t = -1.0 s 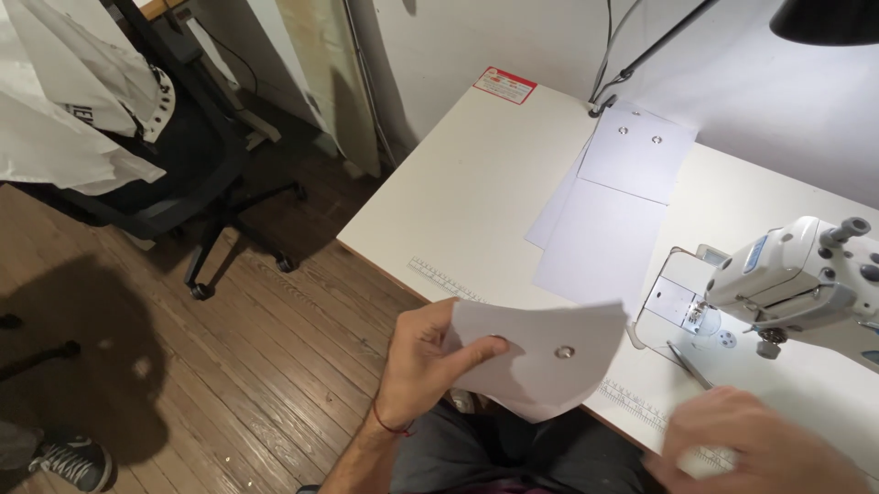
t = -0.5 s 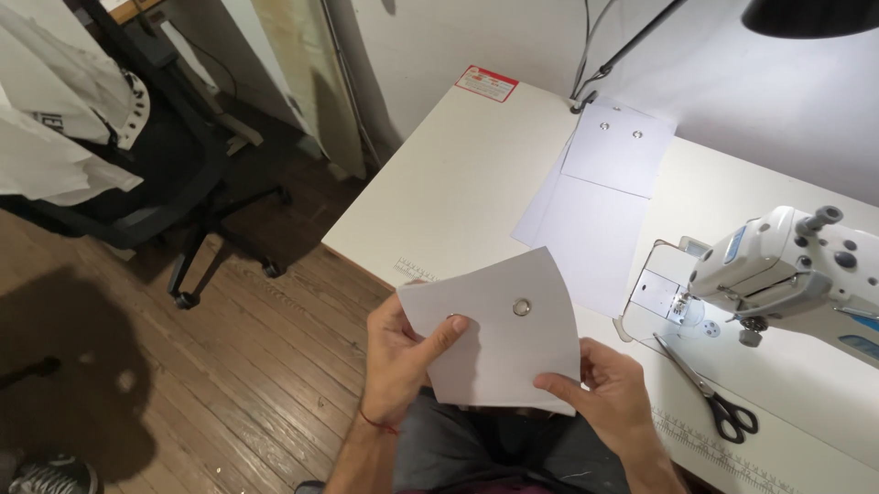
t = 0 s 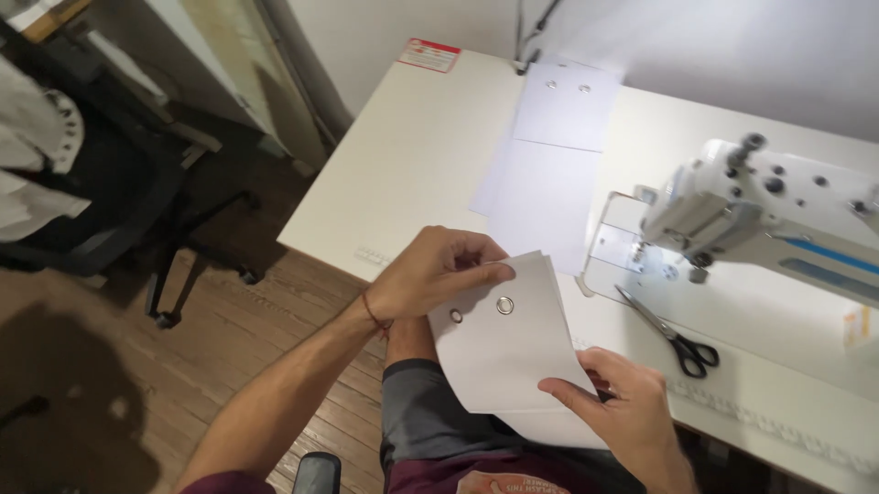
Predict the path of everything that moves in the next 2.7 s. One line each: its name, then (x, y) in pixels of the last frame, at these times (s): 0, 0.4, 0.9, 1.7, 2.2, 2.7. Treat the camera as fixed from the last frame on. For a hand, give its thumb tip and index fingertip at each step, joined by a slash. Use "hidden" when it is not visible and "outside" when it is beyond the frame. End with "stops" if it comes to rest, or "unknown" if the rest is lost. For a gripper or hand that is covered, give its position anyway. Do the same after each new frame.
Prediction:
white fabric piece with metal eyelets: (505, 357) (505, 339) (546, 318) (537, 335) stops
black-handled scissors: (670, 335) (670, 335) (770, 329) (810, 351) stops
left hand: (513, 272)/(503, 286) (588, 272)/(585, 267) (606, 278)/(602, 274) (592, 290)/(592, 289) stops
right hand: (547, 383)/(577, 377) (541, 392)/(556, 402) (728, 361)/(739, 336) (625, 311)/(618, 293) (612, 295)/(621, 268) (634, 274)/(678, 296)

